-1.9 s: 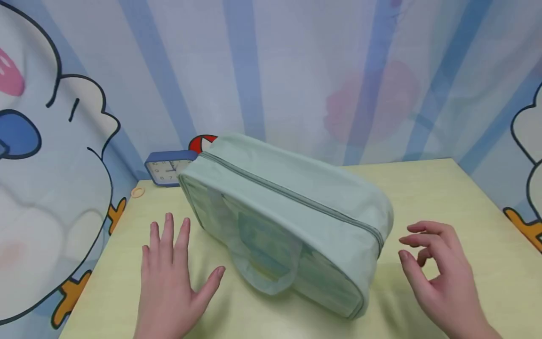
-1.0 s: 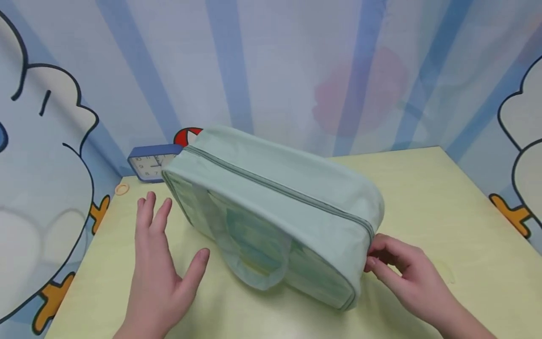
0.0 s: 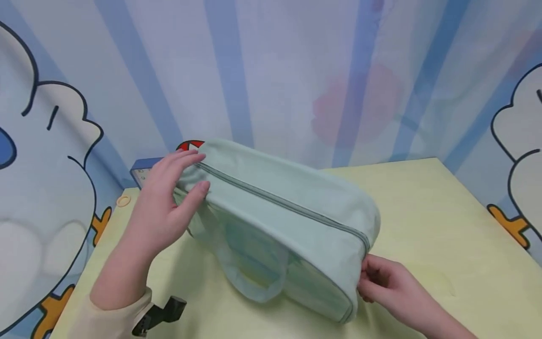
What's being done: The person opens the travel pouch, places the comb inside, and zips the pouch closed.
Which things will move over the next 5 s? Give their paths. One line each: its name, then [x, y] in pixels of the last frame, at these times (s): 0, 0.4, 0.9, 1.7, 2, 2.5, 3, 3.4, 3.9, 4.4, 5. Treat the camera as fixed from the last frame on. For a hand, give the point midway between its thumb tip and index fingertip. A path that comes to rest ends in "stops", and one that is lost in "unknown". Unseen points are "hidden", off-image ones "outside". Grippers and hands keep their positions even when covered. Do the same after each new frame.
right hand: [347, 271] [345, 273] [345, 276] [349, 275] [350, 273] [349, 280] [363, 281] [367, 282] [382, 281] [384, 276] [378, 270]

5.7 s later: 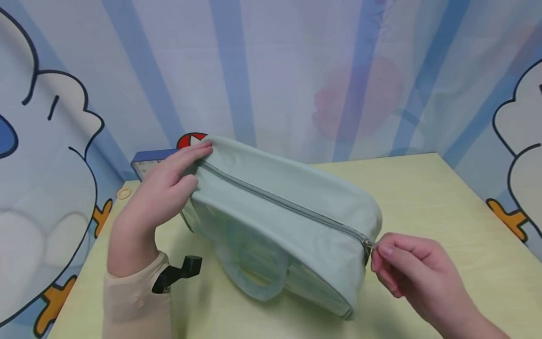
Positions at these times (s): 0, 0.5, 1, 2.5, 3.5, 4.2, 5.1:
right hand: [371, 252] [358, 248] [347, 240] [324, 233] [332, 218] [335, 222] [292, 211]

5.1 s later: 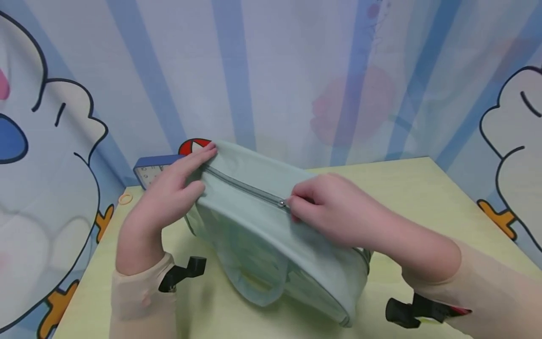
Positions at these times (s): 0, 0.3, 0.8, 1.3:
right hand: [293, 209] [284, 202] [264, 202] unknown

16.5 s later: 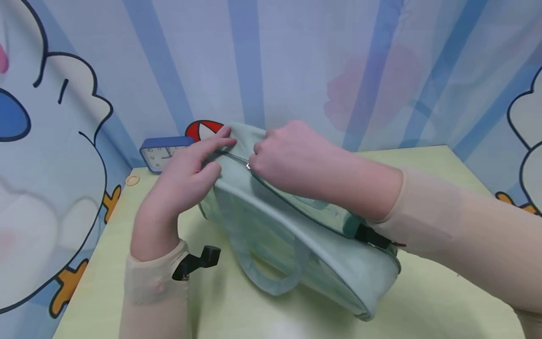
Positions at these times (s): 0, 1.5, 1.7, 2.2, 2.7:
right hand: [275, 166] [279, 177] [289, 183] [320, 198] unknown

